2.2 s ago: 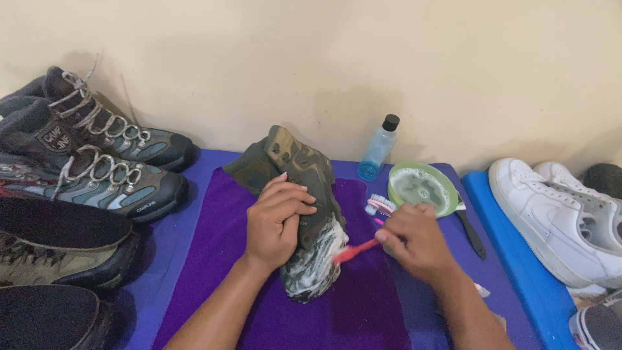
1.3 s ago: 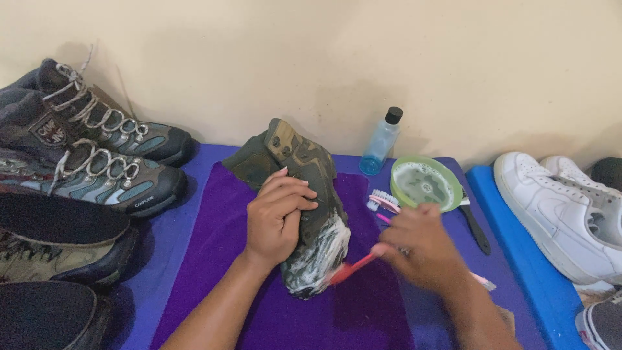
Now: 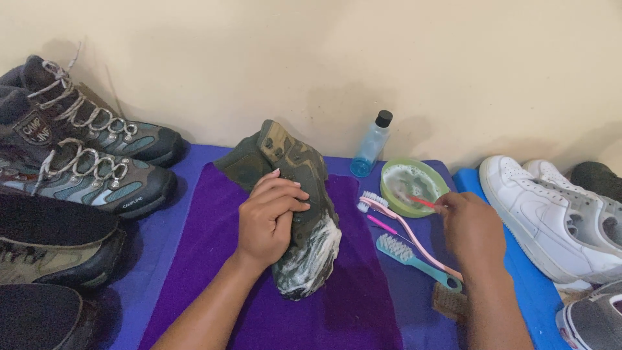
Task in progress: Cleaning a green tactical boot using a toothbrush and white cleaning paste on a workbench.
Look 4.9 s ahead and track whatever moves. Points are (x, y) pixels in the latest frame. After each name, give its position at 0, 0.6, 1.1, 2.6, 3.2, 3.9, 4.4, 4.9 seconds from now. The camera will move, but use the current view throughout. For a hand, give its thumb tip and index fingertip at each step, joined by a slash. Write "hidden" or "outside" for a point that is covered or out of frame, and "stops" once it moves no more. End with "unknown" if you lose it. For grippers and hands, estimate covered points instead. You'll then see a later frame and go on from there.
green tactical boot: (300, 210) (300, 210) (301, 210) (300, 210) (302, 209) (301, 207) (317, 206) (321, 208)
red toothbrush: (436, 207) (439, 208) (439, 207) (440, 206) (440, 192) (369, 257) (374, 256) (374, 257)
left hand: (290, 198)/(307, 211) (289, 199)/(307, 211) (289, 201)/(307, 211) (289, 199)/(307, 210) (291, 200)/(310, 210) (318, 224)/(324, 211) (344, 219)/(348, 210) (335, 163)/(311, 151)
right hand: (437, 207)/(440, 207) (445, 211)/(439, 206) (445, 210)/(440, 205) (451, 207)/(445, 204) (448, 193)/(445, 200) (364, 254)/(372, 248) (364, 253)/(384, 253) (363, 255)/(385, 256)

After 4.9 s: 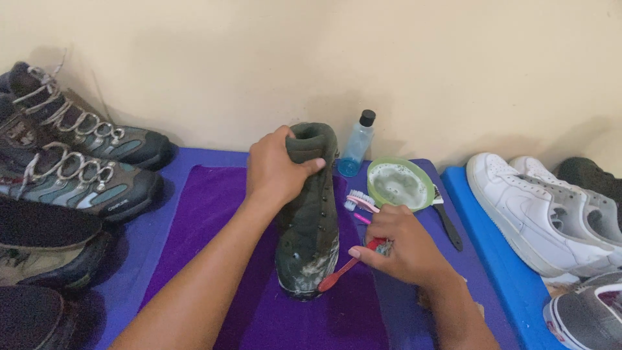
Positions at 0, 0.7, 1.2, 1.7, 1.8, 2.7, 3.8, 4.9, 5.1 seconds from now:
green tactical boot: (307, 209) (290, 188) stops
red toothbrush: (361, 256) (360, 247) (359, 239) (381, 251) (367, 235) (347, 238) (353, 231) (364, 223) (367, 218)
left hand: (320, 164)/(296, 153) (292, 154)/(244, 120) (268, 207)/(277, 199) (268, 205)/(277, 199) (268, 203)/(277, 198) (282, 210)/(278, 201) (290, 218)/(289, 212) (276, 205)/(288, 198) (276, 206)/(288, 198)
right hand: (349, 254)/(371, 255) (352, 255)/(365, 245) (372, 252)/(359, 248) (390, 254)/(381, 262) (411, 293)/(372, 239) (348, 235)/(340, 240) (357, 224)/(349, 229) (370, 214)/(358, 222) (378, 210)/(365, 217)

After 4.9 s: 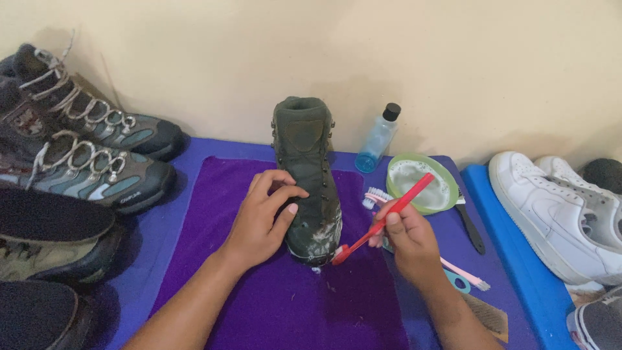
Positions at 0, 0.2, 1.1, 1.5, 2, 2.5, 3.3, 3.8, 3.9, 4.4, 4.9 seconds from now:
red toothbrush: (383, 222) (387, 217) (367, 233) (359, 242) (358, 251) (364, 253) (370, 262) (367, 259) (370, 254) (396, 240) (374, 233)
left hand: (294, 200)/(307, 193) (294, 201)/(307, 194) (298, 201)/(307, 195) (298, 205)/(306, 197) (299, 218)/(301, 207) (305, 216)/(307, 207) stops
right hand: (390, 213)/(376, 220) (399, 210)/(384, 215) (371, 231)/(358, 235) (356, 240)/(346, 246) (351, 255)/(343, 252) (355, 258)/(345, 256) (355, 260)/(350, 258) (354, 260)/(346, 261) (358, 255)/(351, 256) (392, 240)/(378, 239) (371, 233)/(362, 237)

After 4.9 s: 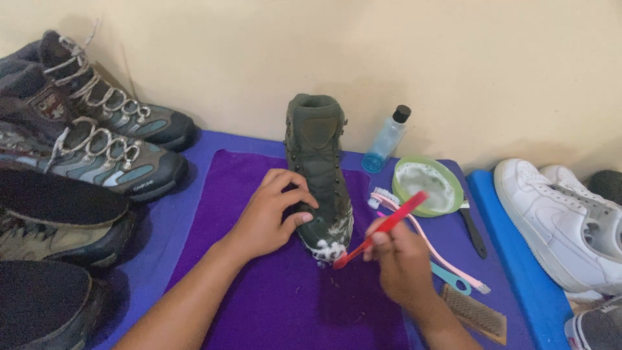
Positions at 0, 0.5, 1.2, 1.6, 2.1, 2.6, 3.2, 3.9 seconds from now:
red toothbrush: (381, 231) (390, 251) (351, 258) (354, 259) (347, 263) (384, 246) (386, 222) (389, 219)
left hand: (314, 214)/(316, 207) (313, 215)/(316, 206) (313, 215)/(315, 207) (314, 214)/(316, 207) (313, 215)/(315, 207) (314, 213)/(316, 207) (311, 207)/(314, 207) (308, 201)/(316, 207)
right hand: (378, 232)/(368, 235) (382, 251)/(371, 248) (336, 258)/(334, 260) (337, 263)/(337, 258) (332, 264)/(329, 261) (375, 236)/(360, 258) (393, 210)/(383, 225) (400, 206)/(391, 221)

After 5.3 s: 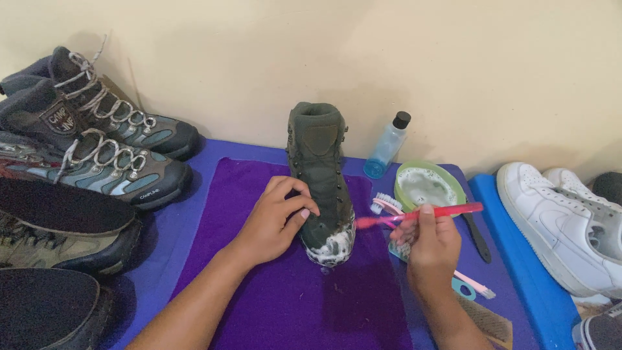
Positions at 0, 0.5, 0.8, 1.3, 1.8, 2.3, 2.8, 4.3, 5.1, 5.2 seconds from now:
red toothbrush: (418, 216) (412, 211) (463, 202) (453, 210) (455, 201) (450, 202) (456, 197) (381, 225) (378, 252) (367, 253)
left hand: (308, 209)/(318, 214) (308, 209)/(318, 213) (308, 209)/(315, 213) (320, 222)/(313, 215) (318, 218)/(310, 216) (309, 208)/(298, 210) (309, 208)/(306, 205) (308, 208)/(298, 212) stops
right hand: (428, 205)/(408, 220) (420, 204)/(401, 215) (464, 195)/(459, 192) (447, 212)/(444, 202) (459, 208)/(454, 198) (455, 207)/(451, 199) (460, 202)/(454, 194) (380, 238)/(375, 221) (378, 256)/(373, 251) (363, 260)/(361, 251)

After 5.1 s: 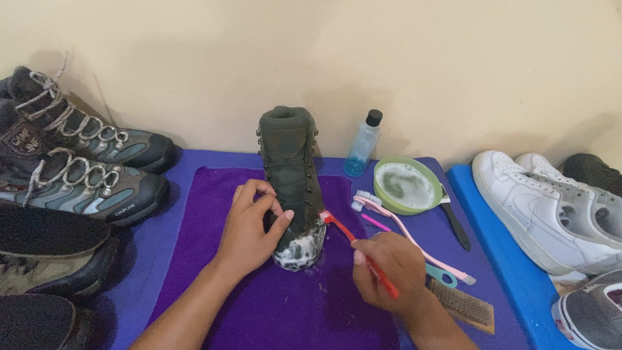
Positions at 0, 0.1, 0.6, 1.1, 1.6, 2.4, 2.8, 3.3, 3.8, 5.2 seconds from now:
red toothbrush: (358, 249) (348, 251) (327, 263) (330, 250) (326, 272) (334, 260) (336, 271) (330, 272) (336, 261) (337, 258)
right hand: (358, 253)/(353, 248) (345, 258)/(341, 249) (318, 279)/(319, 264) (320, 265)/(322, 252) (312, 292)/(313, 277) (321, 274)/(326, 268) (325, 280)/(327, 276) (316, 286)/(321, 281) (327, 272)/(330, 276) (332, 274)/(334, 277)

